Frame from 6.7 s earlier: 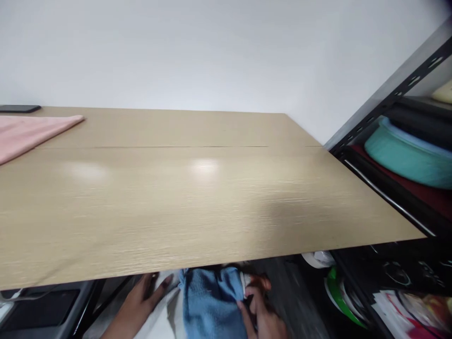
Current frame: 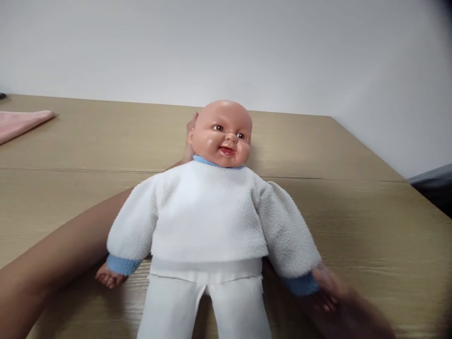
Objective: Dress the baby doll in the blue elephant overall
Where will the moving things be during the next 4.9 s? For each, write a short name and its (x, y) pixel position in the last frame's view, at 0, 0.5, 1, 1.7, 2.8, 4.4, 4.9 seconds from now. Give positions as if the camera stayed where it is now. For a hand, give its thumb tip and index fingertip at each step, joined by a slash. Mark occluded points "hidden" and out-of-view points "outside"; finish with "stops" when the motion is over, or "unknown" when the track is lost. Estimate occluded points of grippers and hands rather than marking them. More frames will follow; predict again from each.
right hand: (301, 269)/(276, 238) (273, 261)/(276, 228) (271, 265)/(274, 228) (272, 265)/(273, 232) (272, 266)/(273, 232) outside unknown

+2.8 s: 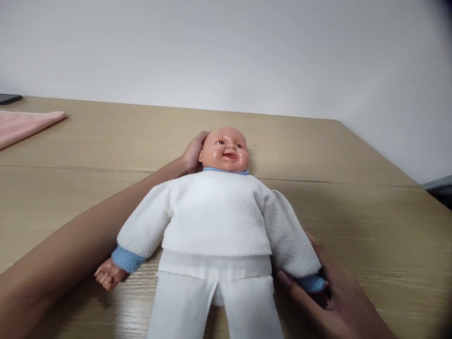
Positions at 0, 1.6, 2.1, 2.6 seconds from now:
right hand: (281, 271)/(281, 235) outside unknown

